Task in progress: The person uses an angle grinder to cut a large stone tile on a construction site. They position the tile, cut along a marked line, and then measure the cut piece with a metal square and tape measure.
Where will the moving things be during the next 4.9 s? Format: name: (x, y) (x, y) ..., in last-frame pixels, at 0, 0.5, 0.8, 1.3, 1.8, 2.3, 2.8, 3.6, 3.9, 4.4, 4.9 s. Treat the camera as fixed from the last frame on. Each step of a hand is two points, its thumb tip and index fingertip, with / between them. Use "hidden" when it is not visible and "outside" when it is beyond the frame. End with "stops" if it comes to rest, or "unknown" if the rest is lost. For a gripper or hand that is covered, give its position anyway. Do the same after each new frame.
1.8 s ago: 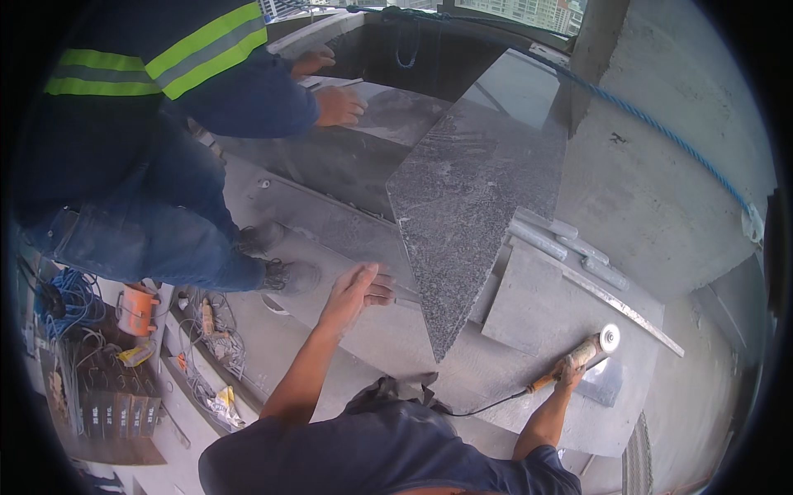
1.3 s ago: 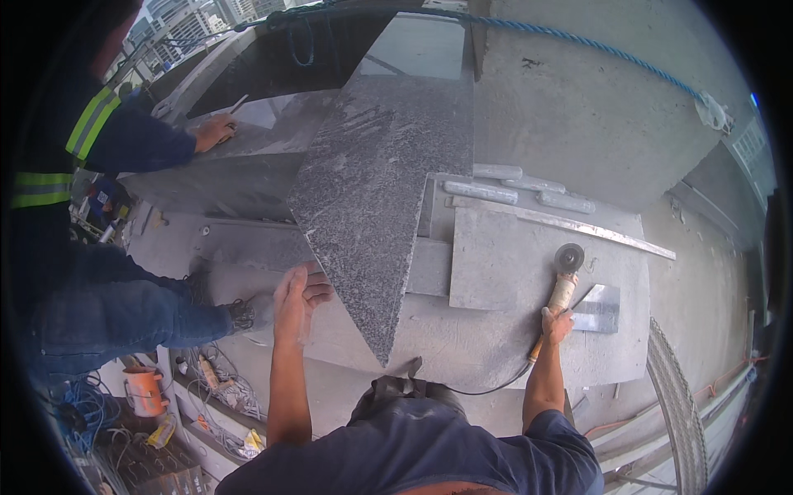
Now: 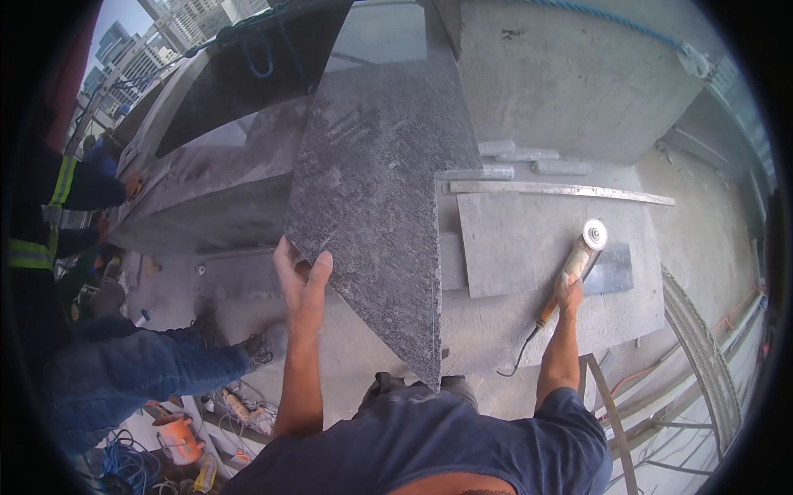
dark notched granite tile: (382, 155) (383, 146) (375, 145) (370, 149) (388, 97) (389, 93) (391, 87) stops
left hand: (323, 256)/(290, 232) (297, 224)/(303, 198) (301, 226)/(321, 215) (298, 219)/(318, 212) (317, 95)/(333, 84) (346, 62)/(342, 73) (345, 63)/(340, 76) (349, 52)/(349, 60) (355, 58)/(344, 67) (341, 57)/(331, 65) (352, 54)/(339, 64)
right hand: (563, 273)/(572, 278) (571, 279)/(576, 281) (506, 289)/(473, 280) (425, 302)/(421, 287) (425, 147)/(418, 163) (422, 131)/(421, 152) (417, 183)/(448, 165) (442, 150)/(445, 132) (434, 153)/(450, 127) (442, 142)/(444, 123) (437, 138)/(445, 119)

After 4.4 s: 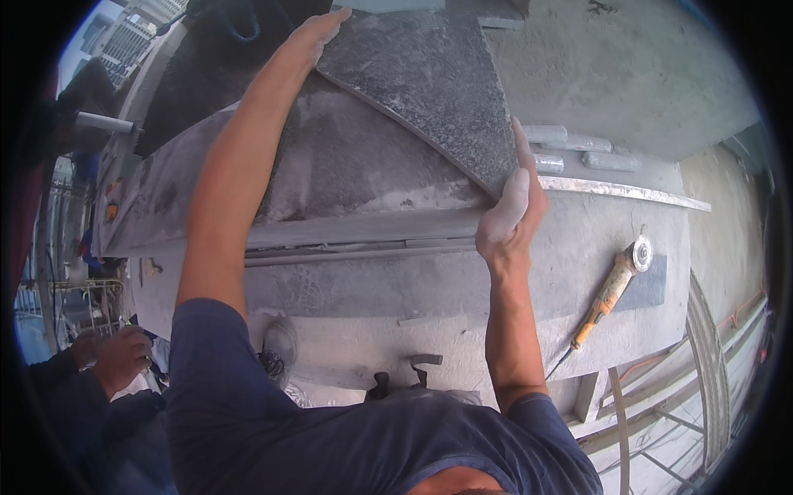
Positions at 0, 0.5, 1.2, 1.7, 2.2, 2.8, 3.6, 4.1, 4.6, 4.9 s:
dark notched granite tile: (415, 49) (420, 44) (414, 55) (410, 40) (409, 45) (400, 39) (401, 42) (412, 32) (391, 45) (412, 34)
left hand: (350, 9)/(336, 20) (364, 5)/(347, 18) (355, 11)/(338, 19) (357, 8)/(343, 20) (330, 27)/(322, 36) (327, 35)/(316, 38) (341, 27)/(325, 35) (338, 30)/(321, 41) (329, 48)/(315, 50) (342, 30)/(329, 39)
right hand: (521, 168)/(516, 125) (512, 157)/(517, 119) (534, 103)/(505, 116) (468, 91)/(479, 49) (457, 80)/(445, 52) (439, 77)/(434, 15) (433, 7)/outside (405, 82)/(391, 57) (434, 64)/(415, 18) (431, 62)/(408, 44)

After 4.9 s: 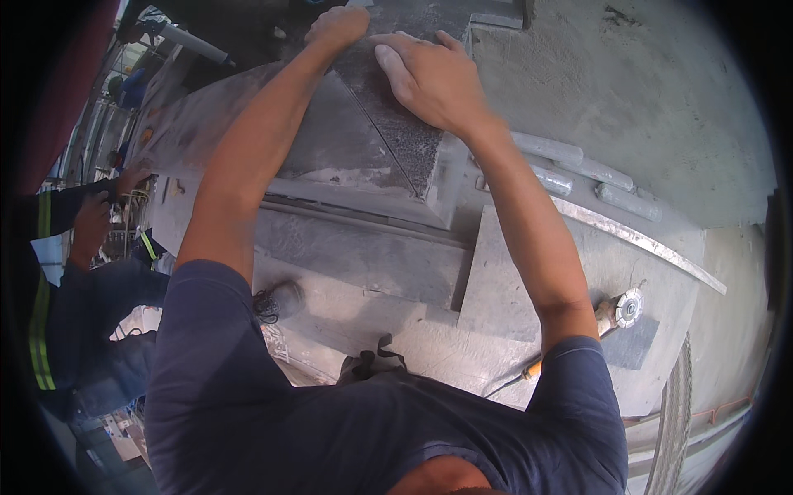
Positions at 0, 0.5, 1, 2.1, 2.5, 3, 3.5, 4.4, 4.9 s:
dark notched granite tile: (411, 22) (414, 23) (409, 30) (409, 15) (408, 17) (420, 14) (404, 38) stops
orange angle grinder: (606, 317) (606, 317) (606, 317) (606, 317) (606, 317) (606, 317) (606, 317) (584, 330) (587, 333)
left hand: (353, 12)/(344, 18) (331, 1)/outside (346, 28)/(333, 24) (347, 14)/(340, 21) (345, 13)/(335, 25) (431, 55)/(418, 23) (474, 91)/(434, 30) (405, 220)/(375, 143) (359, 207)/(374, 140)
right hand: (388, 54)/(380, 35) (404, 75)/(398, 37) outside (384, 67)/(382, 33) (385, 75)/(387, 43) (429, 50)/(428, 30) (504, 286)/(516, 264) (537, 332)/(558, 334) (538, 332)/(563, 326)

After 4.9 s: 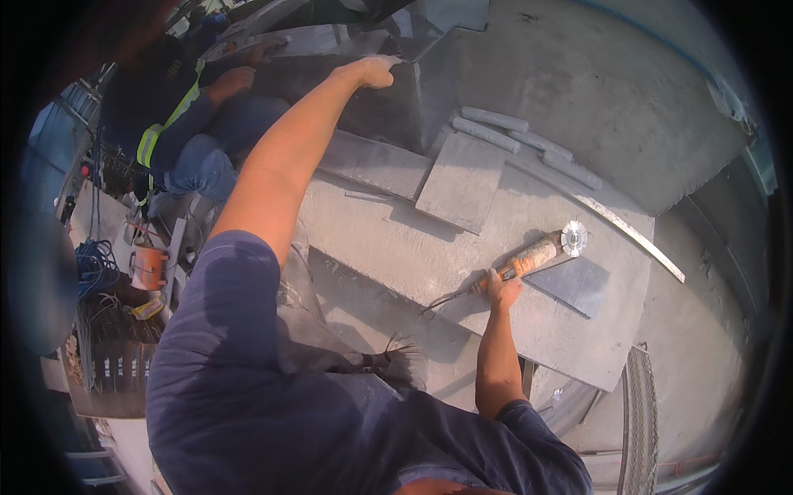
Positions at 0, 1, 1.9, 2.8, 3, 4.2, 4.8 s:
orange angle grinder: (535, 257) (535, 292) (540, 288) (536, 283) (538, 277) (551, 260) (595, 232)
left hand: (381, 80)/(398, 59) (420, 12)/(401, 11) (415, 19)/(403, 23) (460, 26)/(457, 16) (455, 27)/(453, 18) outside outside
right hand: (490, 271)/(515, 278) (495, 313)/(508, 315) (495, 305)/(512, 302) (493, 306)/(503, 304) (496, 300)/(506, 298) (519, 298)/(532, 298) (581, 289)/(598, 284)

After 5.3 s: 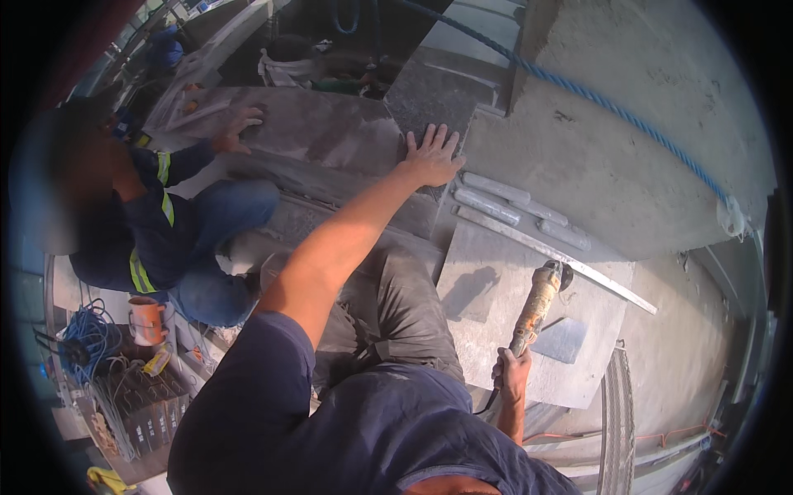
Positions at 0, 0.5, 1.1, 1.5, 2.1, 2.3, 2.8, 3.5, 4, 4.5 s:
orange angle grinder: (537, 307) (620, 280) (578, 303) (565, 313) (580, 293) (567, 302) (562, 283) (458, 206) (478, 226) (491, 236)
left hand: (461, 160)/(453, 133) (461, 172)/(457, 140) (491, 48)/(492, 19) (468, 88)/(468, 72) (478, 6)/outside (486, 23)/(484, 19) (487, 171)/(484, 171) (466, 179)/(467, 180) (489, 203)/(491, 201) (504, 216)/(506, 213)
right hand: (503, 350)/(510, 350) (602, 318)/(600, 312) (547, 349)/(551, 342) (532, 360)/(536, 355) (541, 361)/(550, 347) (530, 361)/(537, 349) (529, 357)/(540, 336) (447, 291)/(468, 265) (460, 305)/(483, 287) (467, 313)/(492, 296)

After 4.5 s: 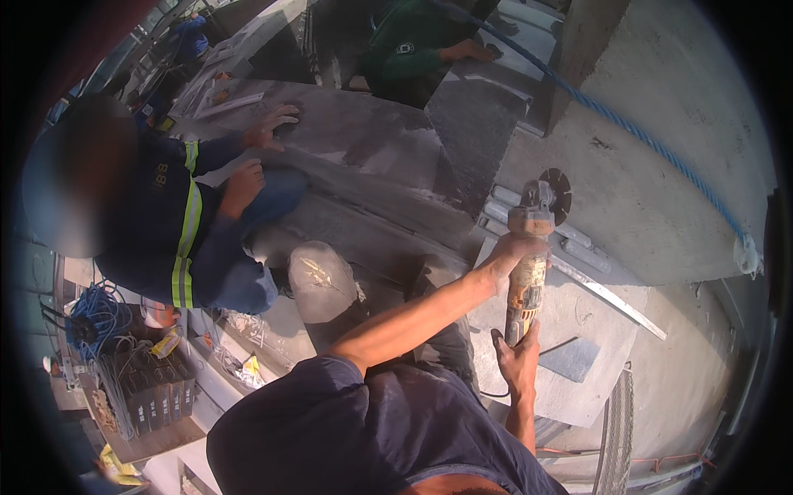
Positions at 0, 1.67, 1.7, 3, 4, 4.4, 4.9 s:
orange angle grinder: (528, 262) (461, 178) (470, 180) (529, 226) (530, 234) (533, 233) (531, 225)
left hand: (545, 246)/(545, 241) (410, 149)/(418, 150) (406, 140)/(414, 142) (501, 80)/(499, 65) (487, 107)/(485, 90) (482, 120)/(479, 98) (465, 166)/(453, 137)
right hand: (495, 335)/(520, 319) (457, 270)/(478, 247) (468, 269)/(489, 249) (497, 298)/(514, 290) (497, 304)/(513, 296) (500, 300)/(516, 294) (500, 299)/(516, 289)

